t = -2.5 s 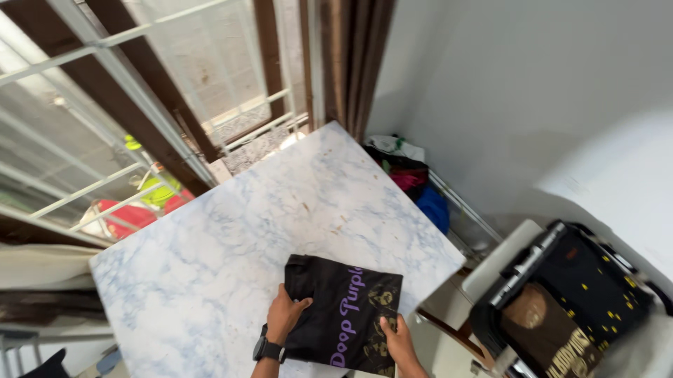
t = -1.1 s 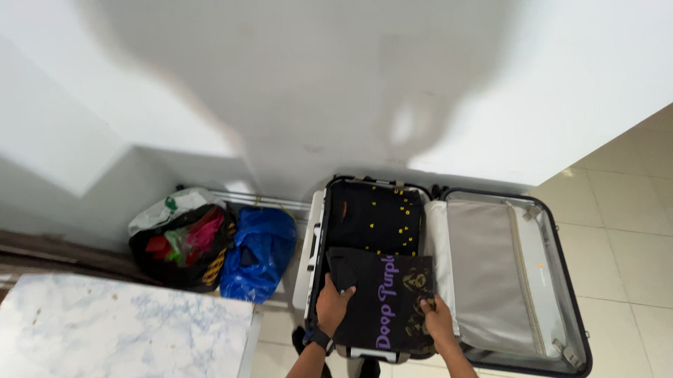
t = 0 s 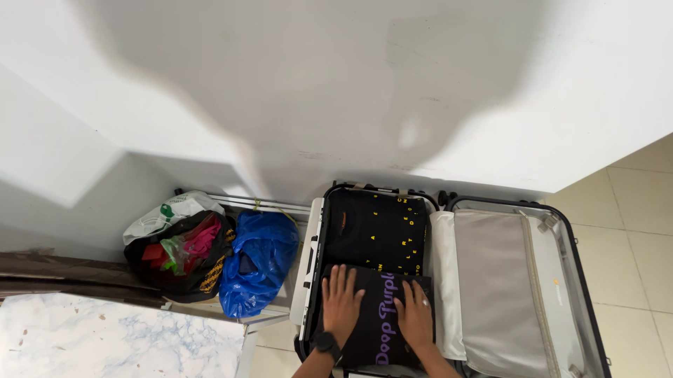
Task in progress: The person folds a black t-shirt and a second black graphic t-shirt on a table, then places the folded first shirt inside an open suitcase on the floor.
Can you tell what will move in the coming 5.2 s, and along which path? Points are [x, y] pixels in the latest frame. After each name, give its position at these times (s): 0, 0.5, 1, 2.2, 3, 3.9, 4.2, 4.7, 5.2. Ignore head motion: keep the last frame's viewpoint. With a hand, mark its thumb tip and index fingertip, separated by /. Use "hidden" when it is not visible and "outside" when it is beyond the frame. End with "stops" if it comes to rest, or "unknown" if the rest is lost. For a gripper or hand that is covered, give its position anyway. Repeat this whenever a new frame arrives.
left hand: [362, 290]/[350, 269] [361, 294]/[354, 272] [368, 288]/[360, 271] [353, 356]/[356, 300] [367, 313]/[357, 276] [378, 315]/[365, 278] [371, 348]/[362, 301] [337, 352]/[332, 333] [333, 360]/[331, 344]
right hand: [396, 300]/[406, 281] [390, 298]/[406, 281] [373, 309]/[383, 285] [394, 362]/[393, 311] [387, 321]/[396, 299] [382, 326]/[397, 297] [392, 340]/[404, 312] stops

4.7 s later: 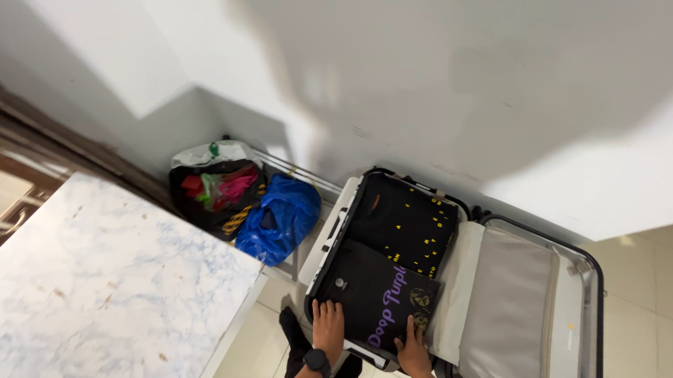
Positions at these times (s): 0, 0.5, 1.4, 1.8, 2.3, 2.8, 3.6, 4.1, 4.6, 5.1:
left hand: [335, 323]/[335, 304] [330, 328]/[332, 313] outside outside outside outside outside outside unknown
right hand: [392, 332]/[411, 306] [393, 330]/[411, 307] [231, 368]/[224, 346] outside outside outside outside outside outside outside

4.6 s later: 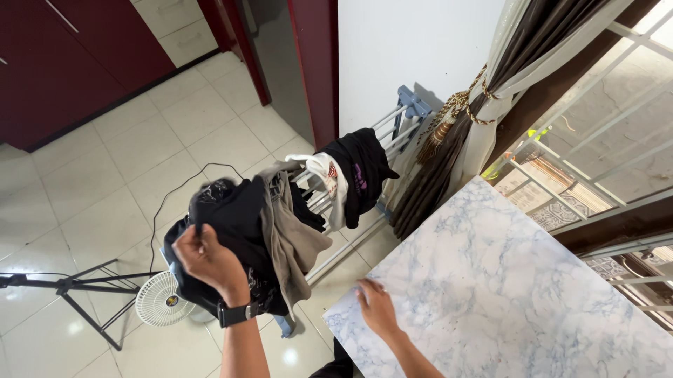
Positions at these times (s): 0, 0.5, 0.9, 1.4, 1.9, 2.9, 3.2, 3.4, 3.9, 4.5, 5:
black Adele sheet-music t-shirt: [226, 242] [245, 280] [325, 272] [472, 346] [465, 353] [557, 317] [628, 281] [511, 305] [479, 335] [490, 350] [504, 351]
left hand: [204, 226]/[201, 229] [298, 318]/[279, 351] [400, 279]/[385, 271] [474, 342]/[475, 322] [432, 334]/[428, 317] [482, 200]/[484, 198] [469, 179]/[488, 165] [410, 255]/[421, 256] [370, 310]/[365, 308] [390, 271]/[380, 266] [419, 301]/[415, 279]
right hand: [358, 292]/[357, 281] [287, 343]/[299, 300] [472, 315]/[449, 305] outside outside outside outside outside outside outside outside

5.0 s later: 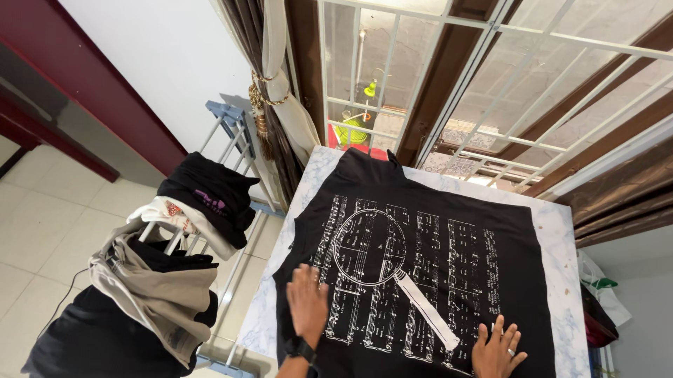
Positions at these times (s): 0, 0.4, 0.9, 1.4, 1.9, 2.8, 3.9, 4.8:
black Adele sheet-music t-shirt: [412, 283] [412, 283] [412, 283] [412, 283] [412, 283] [412, 283] [412, 283] [409, 264]
left hand: [322, 284]/[310, 268] [330, 297]/[318, 276] [326, 306]/[315, 289] [337, 265]/[328, 246] [340, 244]/[335, 226] [345, 235]/[338, 217] [356, 235]/[352, 225] [363, 161]/[347, 148]
right hand: [482, 315]/[506, 307] [511, 335]/[534, 330] [514, 340]/[539, 334] [456, 310]/[470, 293] [457, 319]/[467, 306] [449, 308]/[463, 296] [519, 273]/[535, 265] [516, 235]/[519, 231]

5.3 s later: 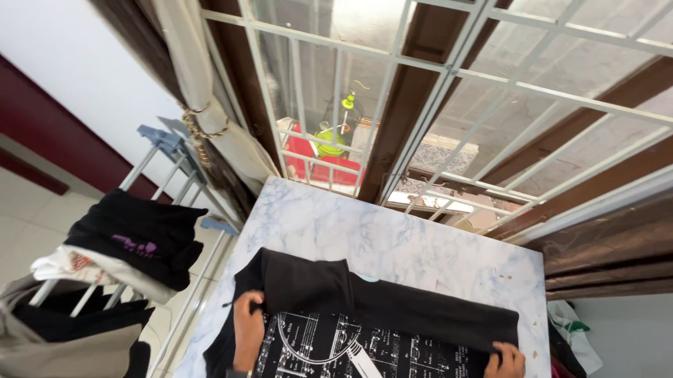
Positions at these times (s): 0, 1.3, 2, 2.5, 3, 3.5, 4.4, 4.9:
black Adele sheet-music t-shirt: [363, 334] [371, 360] [367, 350] [380, 363] [371, 377] [370, 373] [366, 368] outside
left hand: [259, 302]/[259, 294] [298, 341]/[299, 329] [263, 326]/[253, 322] [253, 341]/[246, 340] [239, 372]/[232, 367] [251, 319]/[244, 316] [260, 262]/[253, 265] [259, 267]/[246, 261]
right hand: [496, 344]/[498, 337] [495, 371]/outside [500, 366]/[522, 365] outside outside outside [460, 338]/[479, 324] [459, 338]/[480, 324]

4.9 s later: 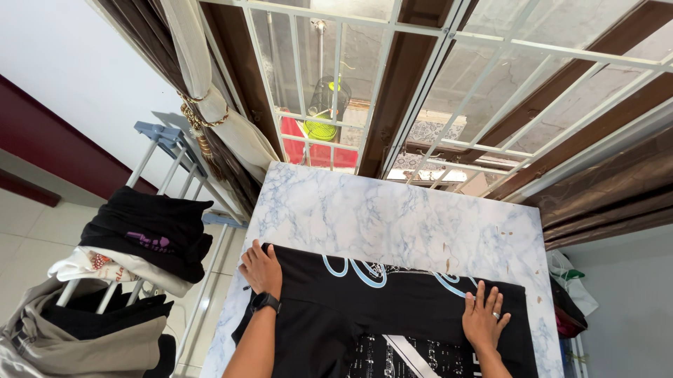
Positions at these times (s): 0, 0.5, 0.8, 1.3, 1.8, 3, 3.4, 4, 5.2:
left hand: [271, 246]/[257, 242] [329, 274]/[322, 253] [325, 275]/[318, 254] [324, 271]/[317, 250] unknown
right hand: [467, 290]/[484, 276] [399, 287]/[408, 272] [354, 296]/[358, 274] [480, 293]/[494, 273] [485, 296]/[500, 279] [519, 312]/[530, 311] [523, 315]/[528, 313] [518, 336]/[531, 334] [440, 287]/[460, 273]

